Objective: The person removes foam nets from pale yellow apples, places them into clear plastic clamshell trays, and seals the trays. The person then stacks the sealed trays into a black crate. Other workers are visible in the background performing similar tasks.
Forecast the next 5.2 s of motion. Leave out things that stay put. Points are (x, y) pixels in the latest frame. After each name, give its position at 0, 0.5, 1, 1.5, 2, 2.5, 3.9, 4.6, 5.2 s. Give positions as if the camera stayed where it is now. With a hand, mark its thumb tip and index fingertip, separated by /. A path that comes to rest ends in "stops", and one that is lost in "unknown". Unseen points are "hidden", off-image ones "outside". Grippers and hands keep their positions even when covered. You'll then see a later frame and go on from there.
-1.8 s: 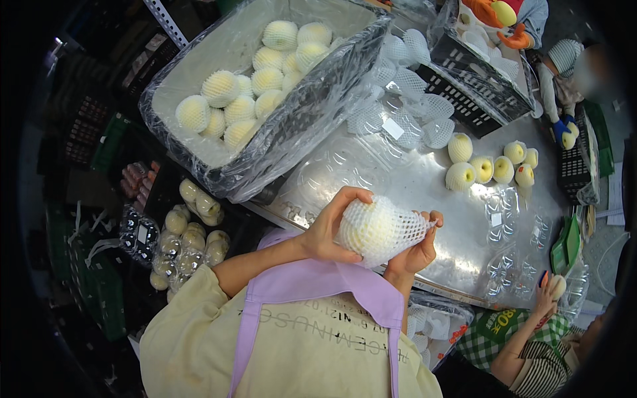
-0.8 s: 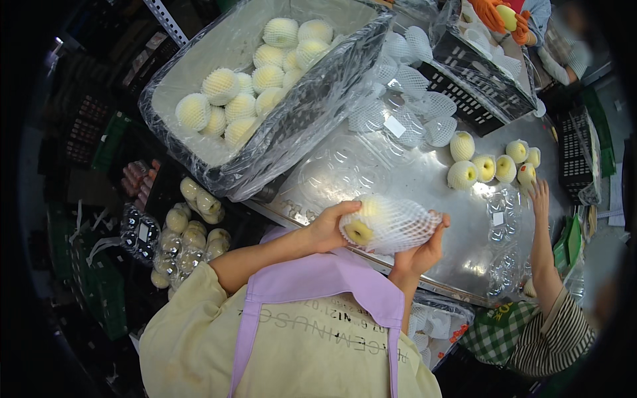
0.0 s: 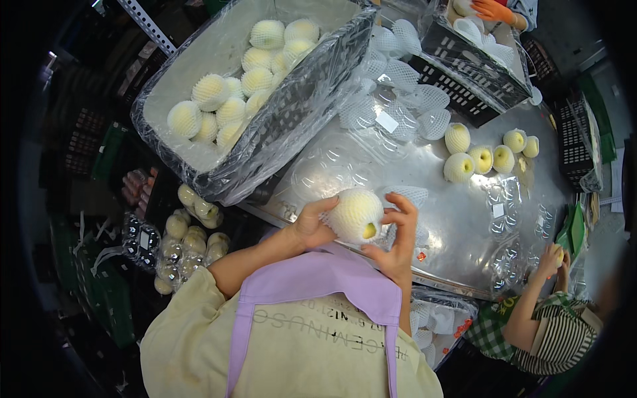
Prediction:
pale yellow apple: (355, 216) (356, 220) (354, 208) (355, 215) (354, 217) (356, 221) (347, 203) (422, 206) (424, 207)
white foam net: (354, 215) (376, 219) (398, 239) (385, 247) hidden hidden hidden (386, 246) (385, 243)
left hand: (335, 196)/(363, 194) (341, 190)/(370, 195) (331, 186)/(365, 192) (362, 239)/(362, 192) (363, 237)/(361, 196) (361, 238)/(365, 204) (333, 181)/(354, 191) (365, 264)/(380, 226) (371, 248)/(373, 242)
right hand: (366, 236)/(388, 215) (392, 209)/(395, 222) (418, 221)/(424, 218) (378, 238)/(390, 215) (357, 237)/(369, 216) (359, 243)/(368, 234) (358, 241)/(387, 202) (442, 218)/(416, 193) (443, 221)/(420, 194)

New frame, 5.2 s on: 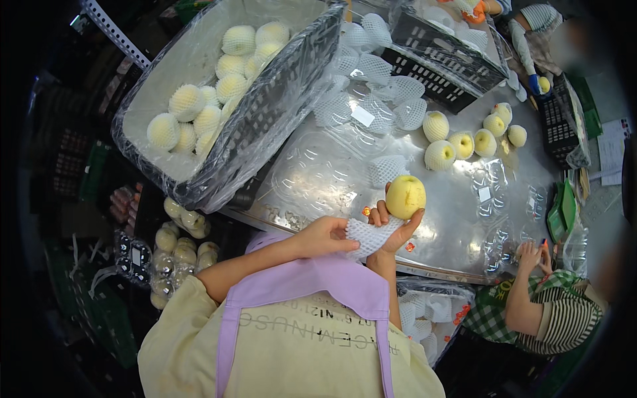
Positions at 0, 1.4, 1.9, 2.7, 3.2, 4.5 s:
pale yellow apple: (406, 197) (362, 211) (347, 219) (337, 222) (388, 236) (442, 225)
white foam net: (370, 237) (362, 199) (350, 217) (338, 225) (387, 237) (442, 226)
clear plastic clamshell tray: (330, 150) (330, 150) (330, 150) (330, 150) (330, 151) (365, 164)
left hand: (356, 243)/(358, 237) (353, 211)/(341, 208) (352, 227)/(354, 199) (332, 202)/(347, 197) (308, 206)/(317, 200) (329, 223)/(339, 216)
right hand: (427, 210)/(401, 185) (348, 225)/(371, 193) (345, 235)/(361, 199) (325, 244)/(351, 197) (380, 243)/(413, 226) (452, 229)/(457, 215)

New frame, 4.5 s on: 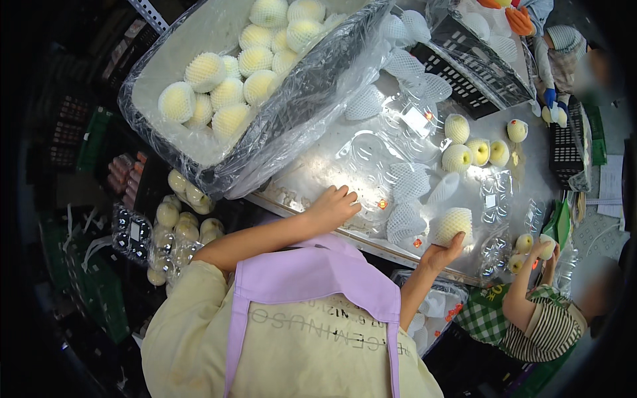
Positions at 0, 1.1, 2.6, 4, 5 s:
pale yellow apple: (453, 228) (368, 203) (335, 191) (339, 192) (343, 190)
white foam net: (452, 228) (367, 200) (334, 190) (339, 192) (343, 190)
yellow apple in foam net: (457, 158) (457, 158) (457, 158) (427, 161) (354, 155)
clear plastic clamshell tray: (386, 157) (382, 157) (366, 158) (378, 158) (378, 158)
left hand: (345, 212)/(356, 206) (370, 214)/(376, 180) (316, 190)/(317, 188) (349, 202)/(350, 180) (350, 202)/(348, 169)
right hand: (462, 233)/(466, 219) (348, 222)/(390, 181) (329, 209)/(341, 172) (415, 173)/(432, 154) (344, 170)/(365, 141)

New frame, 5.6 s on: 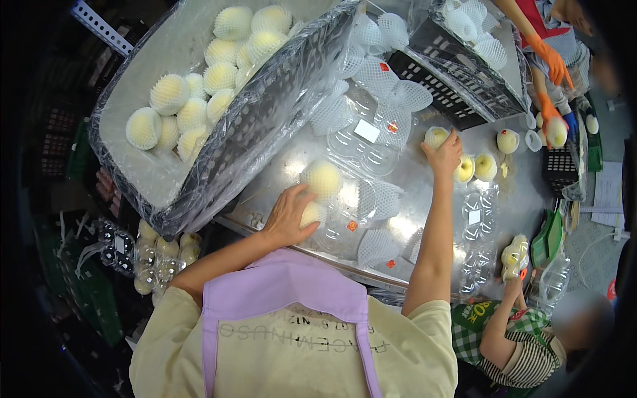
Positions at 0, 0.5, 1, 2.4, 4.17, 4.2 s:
yellow apple in foam net: (437, 140) (423, 164) (337, 213) (340, 236) (335, 231) (335, 231)
left hand: (315, 223)/(314, 194) (321, 226)/(319, 193) (346, 229)/(346, 183) (346, 263)/(349, 206) (321, 227)/(321, 192) (321, 227)/(322, 192)
right hand: (425, 146)/(455, 131) (404, 173)/(445, 150) (325, 228)/(352, 197) (320, 245)/(364, 227) (329, 244)/(349, 216) (329, 244)/(349, 216)

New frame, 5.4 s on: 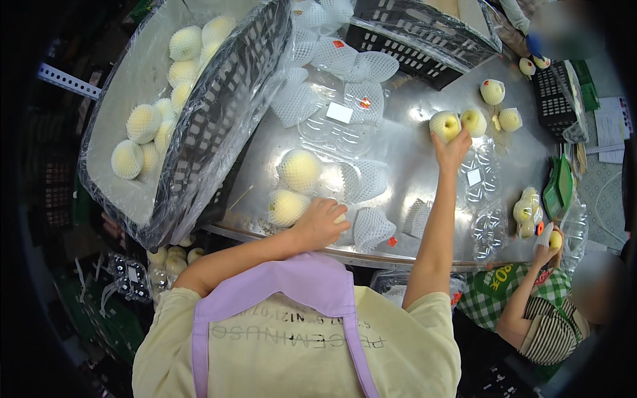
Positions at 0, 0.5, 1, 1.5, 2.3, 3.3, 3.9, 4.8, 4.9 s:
yellow apple in foam net: (445, 126) (428, 140) (336, 181) (338, 182) (344, 181) (347, 172) stops
clear plastic clamshell tray: (328, 159) (328, 159) (328, 159) (335, 158) (318, 193) (321, 186) stops
left hand: (336, 233)/(344, 225) (345, 238)/(350, 217) (300, 185)/(293, 163) (290, 175)/(284, 160) (273, 212)/(274, 201) (277, 210)/(277, 213) stops
right hand: (435, 133)/(463, 122) (423, 147)/(447, 132) (329, 196)/(359, 165) (391, 128)/(387, 126) (354, 204)/(362, 184) (347, 230)/(345, 231) (346, 229)/(355, 222) stops

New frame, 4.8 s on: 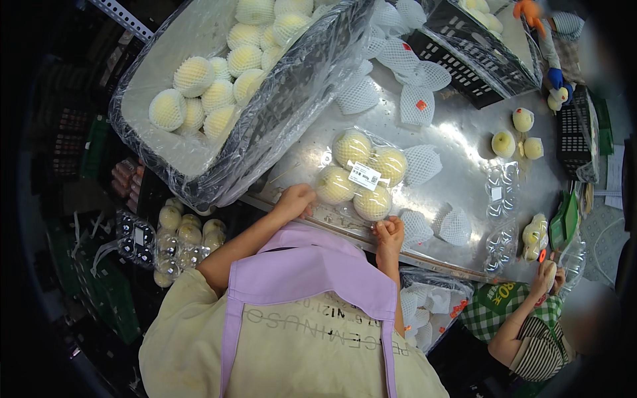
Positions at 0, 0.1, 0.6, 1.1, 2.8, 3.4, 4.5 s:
pale yellow apple: (335, 185) (335, 185) (336, 185) (334, 186) (217, 272) (218, 322) hidden
white foam net: (335, 185) (335, 185) (336, 185) (334, 186) (217, 272) (218, 322) hidden
yellow apple in foam net: (352, 148) (352, 148) (353, 148) (351, 151) (208, 231) (190, 315) hidden
yellow apple in foam net: (372, 201) (372, 201) (372, 202) (371, 203) (247, 251) (214, 295) hidden
yellow apple in foam net: (389, 166) (389, 166) (389, 165) (388, 167) (229, 211) (180, 291) hidden
clear plastic clamshell tray: (362, 175) (362, 175) (363, 174) (362, 177) (232, 238) (199, 301) hidden
left hand: (314, 193)/(314, 198) (314, 193)/(313, 198) (326, 162)/(324, 166) (327, 162)/(324, 162) (204, 253)/(217, 244) (208, 327)/(203, 311) unknown
right hand: (379, 222)/(388, 218) (382, 221)/(387, 216) (396, 192)/(390, 198) (394, 191)/(391, 194) (258, 215)/(259, 216) (194, 236)/(201, 223) (199, 245)/(198, 233)

